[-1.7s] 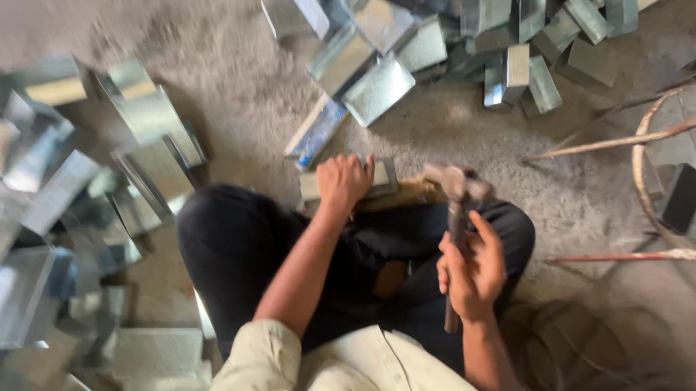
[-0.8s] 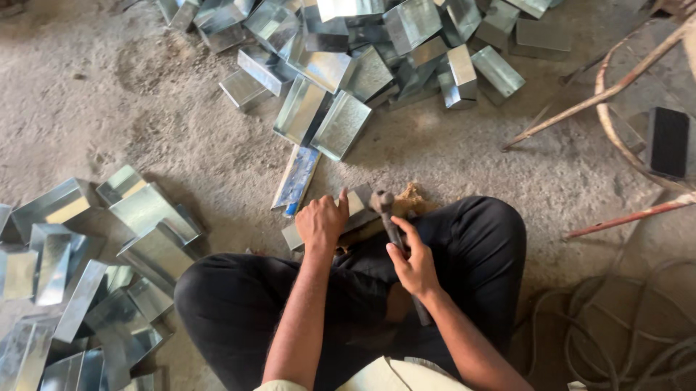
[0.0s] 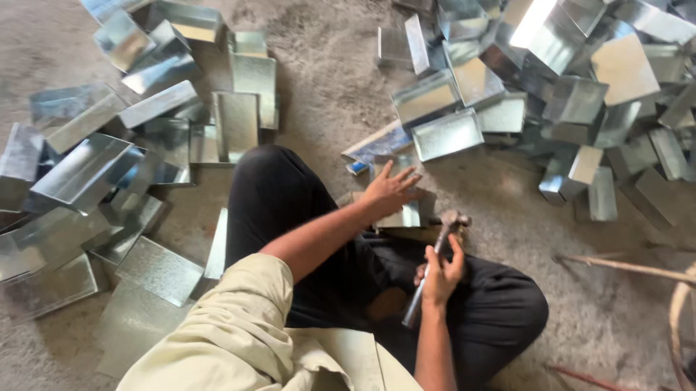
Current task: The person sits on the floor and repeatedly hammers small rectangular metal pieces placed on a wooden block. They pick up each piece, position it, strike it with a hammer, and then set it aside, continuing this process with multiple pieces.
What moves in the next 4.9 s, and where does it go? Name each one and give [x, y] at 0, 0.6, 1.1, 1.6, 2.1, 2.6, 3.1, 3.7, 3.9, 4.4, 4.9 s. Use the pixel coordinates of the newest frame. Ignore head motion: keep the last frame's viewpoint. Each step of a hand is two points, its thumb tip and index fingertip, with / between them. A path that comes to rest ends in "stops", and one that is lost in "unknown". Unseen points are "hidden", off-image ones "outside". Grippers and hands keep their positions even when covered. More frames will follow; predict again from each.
ball-peen hammer: [437, 252] [435, 256] [444, 235] [452, 224] [464, 232] [450, 213] [444, 211] [492, 248] [520, 260] [439, 246] [455, 245]
folded sheet-metal box: [396, 198] [394, 218] [393, 210] [390, 190] [407, 190] [431, 197] [428, 200] [389, 200] [393, 189] stops
left hand: [403, 209]/[423, 197] [390, 200]/[415, 191] [396, 192]/[416, 187] [407, 188]/[413, 181] [404, 188]/[408, 171] [413, 200]/[417, 180] [413, 202]/[417, 182] [405, 193]/[411, 180] [417, 211]/[411, 190] [409, 219]/[403, 204] [412, 213]/[403, 201]
right hand: [431, 253]/[451, 240] [424, 260]/[447, 243] [439, 234]/[460, 216] [454, 222]/[475, 206] [456, 237]/[478, 210] [444, 221]/[460, 186] [433, 219]/[449, 190] [481, 264]/[510, 237] [500, 280]/[541, 258] [432, 246]/[452, 228] [443, 256]/[467, 239]

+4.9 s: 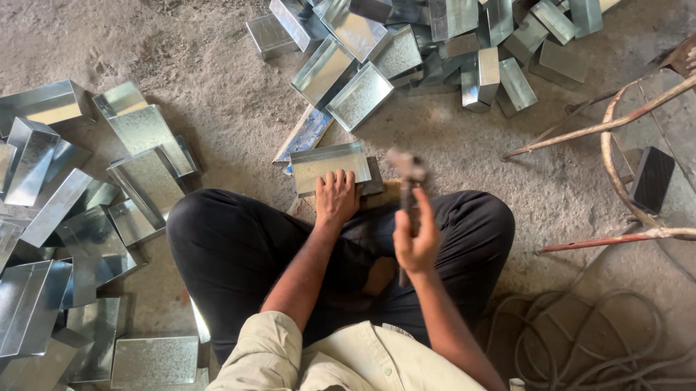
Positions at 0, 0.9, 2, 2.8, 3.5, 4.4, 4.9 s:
ball-peen hammer: [407, 201] [418, 211] [429, 220] [413, 210] [389, 215] [392, 202] [386, 201]
folded sheet-metal box: [329, 168] [333, 191] [364, 169] [319, 165] [320, 147] outside outside
left hand: [360, 186]/[348, 179] [354, 163]/[342, 182] [338, 165]/[352, 177] [354, 183]/[347, 179] [305, 161]/[297, 149] [135, 302]/[84, 330] [142, 327]/[85, 375]
right hand: [401, 216]/[415, 190] [411, 217]/[423, 187] [421, 241]/[440, 207] [407, 221]/[420, 196] [380, 213]/[391, 191] [384, 206]/[396, 188] [376, 209]/[386, 191]

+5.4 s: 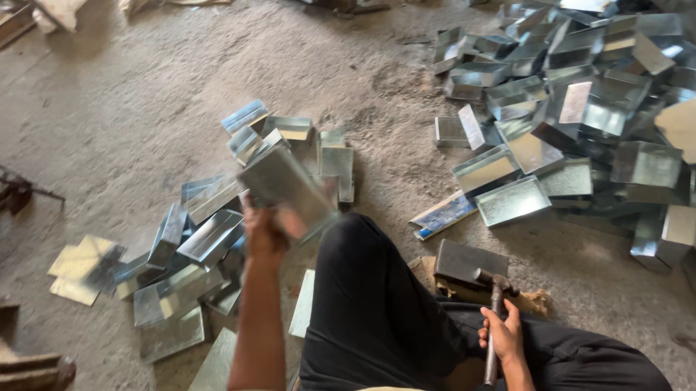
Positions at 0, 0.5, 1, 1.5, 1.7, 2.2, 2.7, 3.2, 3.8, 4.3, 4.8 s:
ball-peen hammer: [496, 310] [489, 331] [504, 310] [497, 290] [532, 306] [534, 296] [561, 287] [517, 264] [542, 308] [580, 326] [532, 315]
folded sheet-metal box: [287, 193] [467, 259] [456, 258] [457, 261] [464, 248] [462, 250] [480, 277] [491, 261] [466, 251] [467, 250] [466, 244]
left hand: [273, 206]/[256, 185] [454, 238]/[464, 226] [446, 250]/[467, 246] [450, 252]/[475, 252] [469, 251]/[487, 243] [474, 255]/[477, 250] [471, 270]/[475, 247] [477, 270]/[480, 250] [474, 258]/[479, 245] [483, 292]/[471, 262] [481, 282]/[467, 269]
right hand: [483, 311]/[501, 300] [475, 328]/[502, 313] [481, 313]/[517, 299] [482, 299]/[507, 275] [509, 312]/[550, 296] [519, 303]/[551, 278] [542, 315]/[577, 287] [507, 282]/[529, 255] [530, 319]/[555, 296] [558, 350]/[597, 328] [515, 331]/[541, 311]

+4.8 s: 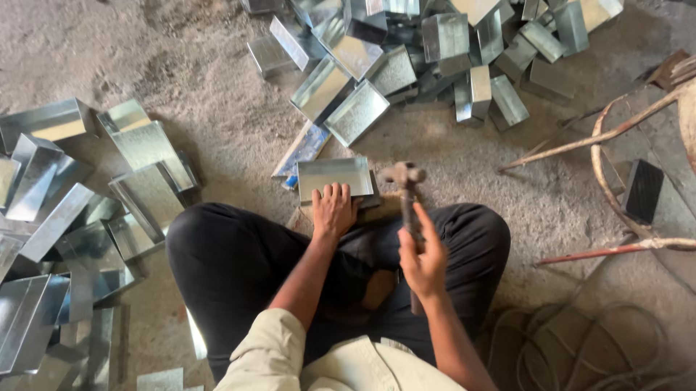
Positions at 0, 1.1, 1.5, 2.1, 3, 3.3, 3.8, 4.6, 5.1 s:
ball-peen hammer: [410, 215] [412, 226] [437, 211] [439, 225] [385, 202] [430, 198] [412, 195] [390, 176] [379, 187]
folded sheet-metal box: [334, 179] [336, 198] [365, 171] [327, 178] [331, 199] [336, 186] [335, 190] [369, 173] [371, 174]
left hand: [361, 201]/[345, 195] [354, 171]/[339, 192] [335, 167]/[343, 185] [354, 174]/[350, 173] [338, 182]/[345, 163] [349, 178]/[353, 164] [351, 174]/[350, 168] [356, 186]/[348, 167] [353, 187]/[346, 166]
right hand: [403, 236]/[415, 207] [408, 236]/[417, 211] [419, 242]/[435, 210] [435, 246]/[446, 219] [382, 212]/[388, 189] [423, 219]/[439, 191] [406, 208]/[415, 179] [391, 203]/[401, 167] [377, 194]/[378, 163]

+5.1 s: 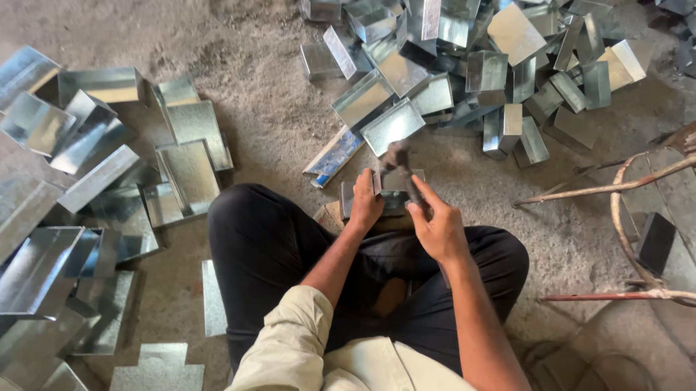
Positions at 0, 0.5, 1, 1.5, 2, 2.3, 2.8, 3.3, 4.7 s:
ball-peen hammer: [413, 195] [475, 220] [430, 222] [570, 242] [438, 257] [470, 247] [429, 247] [412, 234] [411, 217]
folded sheet-metal box: [396, 185] [362, 201] [366, 180] [363, 193] [362, 196] [388, 190] [395, 188] [354, 192] hidden
left hand: [377, 194]/[374, 173] [376, 189]/[377, 174] [384, 212]/[377, 200] [383, 177]/[372, 190] [382, 175]/[371, 190] [362, 179]/[365, 199] [368, 182]/[372, 199] [379, 198]/[373, 189] [207, 327]/[169, 320]
right hand: [410, 203]/[416, 173] [468, 240]/[485, 213] [426, 237]/[439, 217] [521, 262]/[568, 243] [431, 272]/[442, 249] [459, 274]/[484, 243] [424, 268]/[434, 241] [410, 237]/[421, 218] [404, 226]/[410, 221]

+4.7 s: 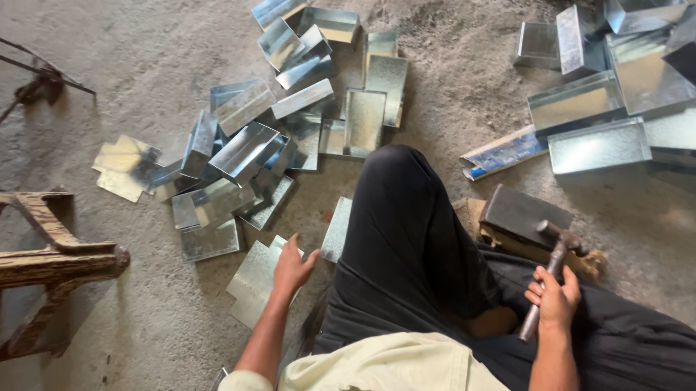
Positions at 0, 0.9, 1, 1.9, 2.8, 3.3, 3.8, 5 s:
ball-peen hammer: [554, 264] [539, 274] [540, 276] [540, 275] [570, 266] [583, 269] [597, 262] [585, 235]
folded sheet-metal box: hidden hidden hidden [300, 149] [490, 216] [499, 215] [516, 208] [564, 228]
left hand: [318, 253]/[297, 233] [347, 185]/[354, 192] [343, 187]/[355, 201] [289, 148]/[285, 133] [512, 210]/[530, 202] [528, 208]/[540, 199] [540, 209]/[542, 205] [538, 226]/[550, 203]
right hand: [540, 269]/[549, 267] [527, 276]/[541, 264] [530, 278]/[545, 266] [529, 279]/[542, 268] [549, 274]/[586, 262] [563, 281]/[600, 265] [585, 273]/[615, 253] [565, 262]/[602, 233]

